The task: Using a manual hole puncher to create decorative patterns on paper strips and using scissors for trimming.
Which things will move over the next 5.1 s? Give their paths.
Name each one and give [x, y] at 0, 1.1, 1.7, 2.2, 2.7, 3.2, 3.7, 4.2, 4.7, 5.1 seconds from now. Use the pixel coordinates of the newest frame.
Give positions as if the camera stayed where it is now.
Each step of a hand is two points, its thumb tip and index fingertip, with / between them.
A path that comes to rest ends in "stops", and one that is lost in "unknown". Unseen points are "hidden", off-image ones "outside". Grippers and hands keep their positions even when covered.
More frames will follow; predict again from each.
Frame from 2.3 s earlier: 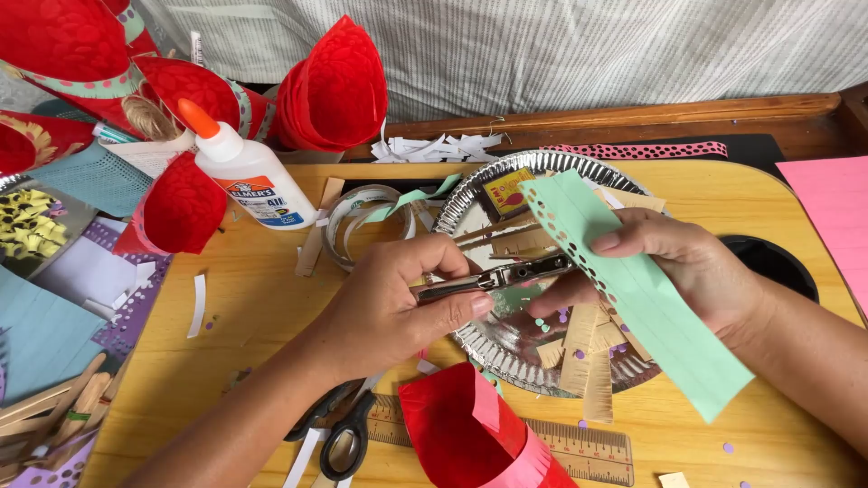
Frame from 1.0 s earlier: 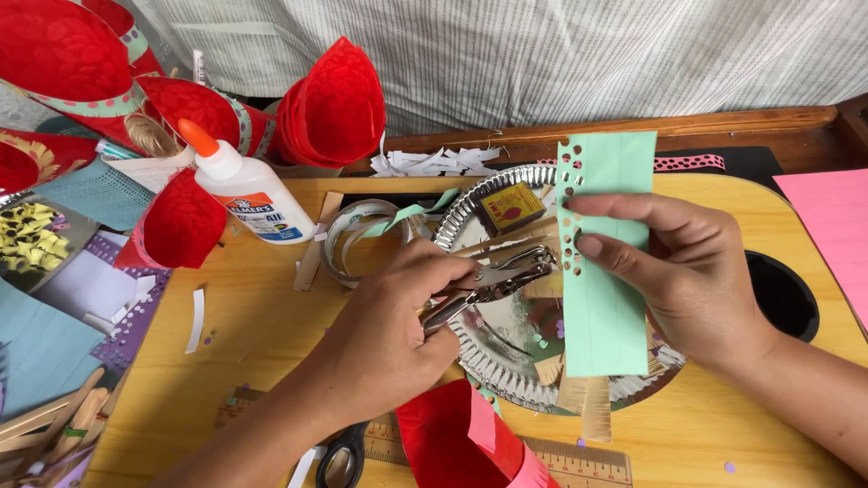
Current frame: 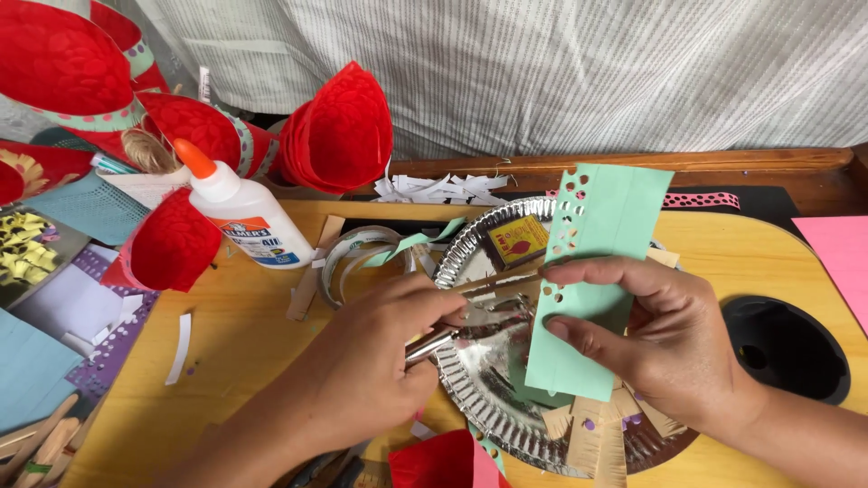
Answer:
metal hole puncher: [464, 329] [486, 333] [491, 342] [489, 344] [488, 344] [489, 343] [495, 344] [495, 352] [490, 348] [492, 339]
mint green punched paper strip: [594, 278] [634, 290] [623, 298] [618, 299] [611, 302] [619, 316] [596, 337] [601, 338] [610, 329] [633, 290]
left hand: [417, 357]/[464, 317] [438, 333]/[477, 296] [451, 334]/[471, 308] [466, 320]/[448, 347] [459, 327]/[445, 344] [458, 333]/[449, 341] [450, 352]/[456, 356] [471, 387]/[468, 334] [496, 394]/[485, 294] [468, 373]/[479, 332]
right hand: [554, 330]/[553, 280] [571, 342]/[571, 316] [568, 354]/[561, 320] [566, 357]/[557, 321] [566, 364]/[574, 302] [544, 393]/[531, 316] [544, 348]/[591, 370] [547, 348]/[579, 372] [553, 338]/[560, 353] [581, 314]/[530, 285]

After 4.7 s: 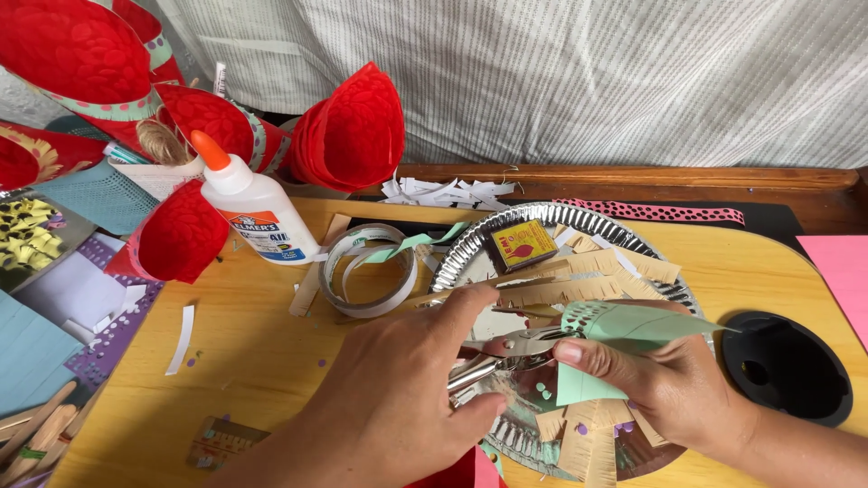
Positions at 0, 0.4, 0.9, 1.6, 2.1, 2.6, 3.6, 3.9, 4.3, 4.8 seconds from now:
metal hole puncher: [496, 352] [499, 343] [499, 338] [486, 313] [493, 328] [486, 333] [495, 329] [486, 326] [483, 329] [514, 348]
mint green punched paper strip: [617, 339] [646, 299] [653, 293] [622, 308] [644, 288] [667, 285] [649, 291] [616, 322] [666, 353] [664, 366]
left hand: [500, 399]/[493, 298] [473, 377]/[486, 336] [462, 369]/[489, 316] [484, 342]/[506, 350] [477, 355]/[474, 359] [446, 363]/[475, 325] [479, 358]/[504, 333] [482, 354]/[482, 380] [483, 348]/[496, 362] [511, 369]/[511, 354]
right hand: [560, 346]/[565, 361] [590, 322]/[538, 292] [610, 300]/[548, 285] [577, 319]/[548, 312] [599, 303]/[579, 294] [606, 297]/[582, 289] [606, 308]/[590, 299] [585, 335]/[608, 196] [658, 349]/[604, 246] [558, 366]/[531, 316]

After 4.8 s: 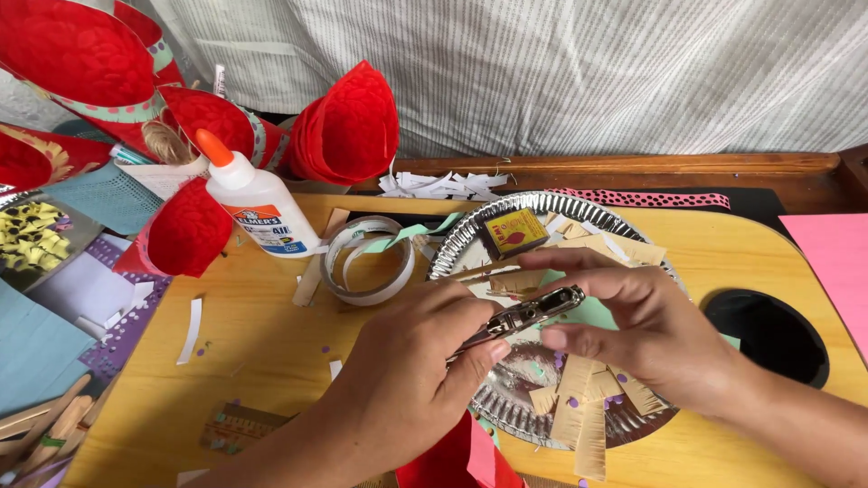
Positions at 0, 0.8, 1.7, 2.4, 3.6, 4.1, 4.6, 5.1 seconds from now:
metal hole puncher: [505, 323] [488, 302] [504, 281] [501, 304] [484, 300] [510, 315] [506, 286] [521, 323]
left hand: [502, 341]/[502, 329] [463, 309]/[480, 268] [504, 303]/[496, 270] [515, 328]/[504, 314] [499, 322]/[500, 329] [509, 338]/[515, 317] [513, 318]/[490, 243] [485, 287]/[496, 280]
right hand: [547, 340]/[522, 294] [545, 329]/[527, 338] [531, 344]/[521, 321] [527, 359]/[517, 345] [542, 336]/[510, 319] [522, 368]/[521, 338] [539, 330]/[522, 328] [562, 333]/[546, 333]

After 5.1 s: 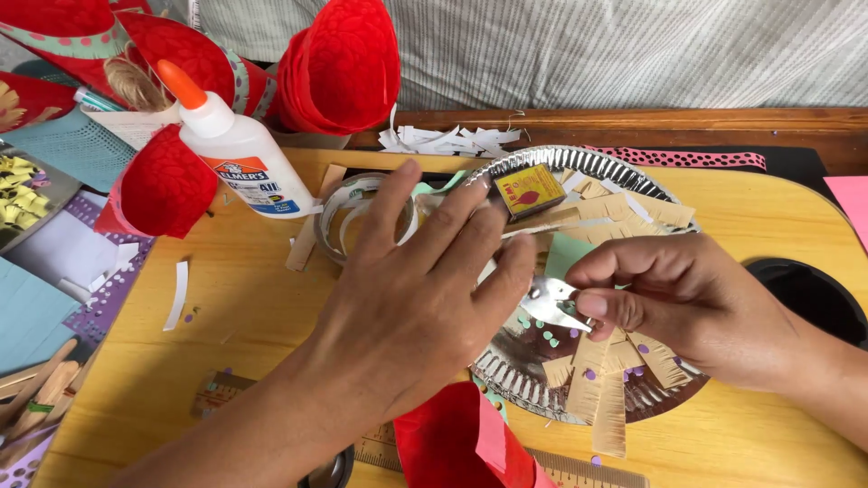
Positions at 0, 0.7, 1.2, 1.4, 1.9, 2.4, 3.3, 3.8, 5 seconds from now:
metal hole puncher: [540, 294] [461, 274] [486, 281] [486, 278] [476, 275] stops
tiny mint green paper dot: hidden hidden hidden hidden hidden [551, 345] [545, 324] [541, 312] [540, 314]
left hand: [503, 253]/[515, 245] [454, 298]/[427, 272] [457, 302]/[445, 293] [480, 323]/[447, 289] [473, 301]/[466, 324] [483, 313]/[465, 318] [490, 315]/[471, 325] [524, 321]/[531, 321] [528, 325]/[512, 332]
right hand: [584, 304]/[564, 304] [570, 309]/[541, 263] [571, 311]/[549, 269] [571, 313]/[541, 304] [565, 333]/[531, 346] [558, 351]/[533, 348] [568, 306]/[569, 318] [554, 316]/[545, 310] [553, 325]/[541, 315]

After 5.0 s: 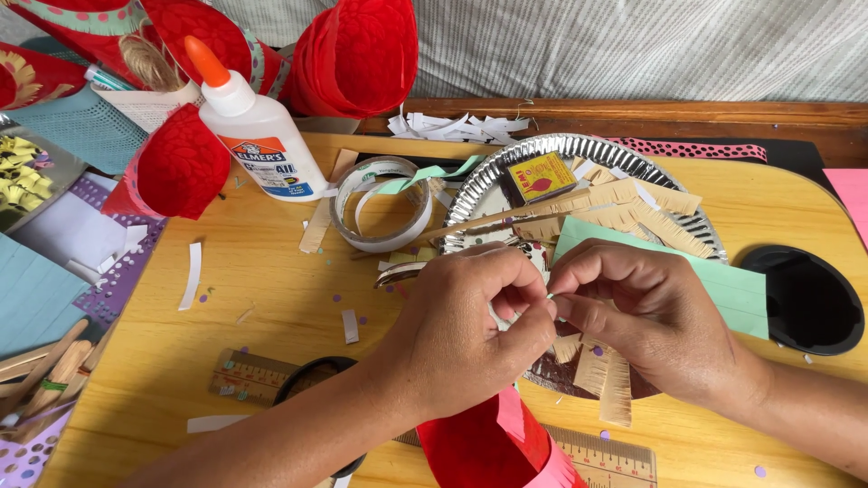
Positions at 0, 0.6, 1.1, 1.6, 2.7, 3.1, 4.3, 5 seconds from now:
black-handled scissors: [321, 377] [321, 377] [384, 356] [360, 362] [536, 281] [542, 287] [558, 236] [547, 232]
tiny mint green paper dot: [551, 297] [551, 293] [559, 288] [558, 284] [614, 242] [607, 259] [549, 312] [549, 304]
left hand: [540, 306]/[524, 313] [469, 291]/[464, 300] [353, 422]/[332, 421] [317, 439]/[306, 426] [463, 355]/[506, 251] [467, 357]/[509, 256] [546, 319]/[546, 276] [548, 309]/[548, 251]
right hand: [562, 308]/[550, 299] [560, 298]/[554, 303] [565, 293]/[560, 301] [566, 289]/[560, 298] [625, 260]/[619, 246] [624, 273]/[602, 270] [559, 322]/[552, 321] [559, 318]/[555, 318]

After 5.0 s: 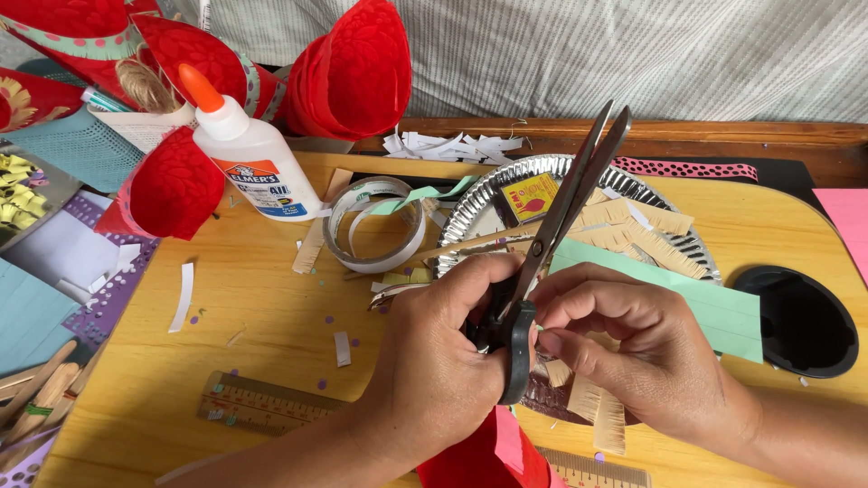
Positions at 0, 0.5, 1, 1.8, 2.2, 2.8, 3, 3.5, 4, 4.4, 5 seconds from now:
black-handled scissors: [534, 258] [552, 295] [558, 316] [559, 317] [559, 316] [554, 315] [549, 303] [514, 252] [413, 231] [389, 220] [396, 221]
tiny mint green paper dot: [538, 327] [616, 286] hidden hidden hidden hidden hidden hidden hidden hidden hidden
left hand: [537, 333]/[536, 275] [519, 357]/[546, 280] [513, 360]/[551, 296] [526, 370]/[554, 292] [516, 375]/[552, 297] [506, 372]/[545, 290] [510, 370]/[545, 273] [484, 326]/[506, 244] [359, 301]/[385, 254] [332, 274]/[347, 243] [342, 274]/[342, 240]
right hand: [548, 341]/[545, 341] [617, 293]/[621, 290] [634, 300]/[634, 278] [625, 296]/[627, 289] [623, 292]/[622, 287] [640, 289]/[636, 273] [624, 290]/[607, 289] [581, 328]/[552, 327] [607, 268]/[574, 267] [591, 280]/[569, 264] [603, 280]/[578, 266]

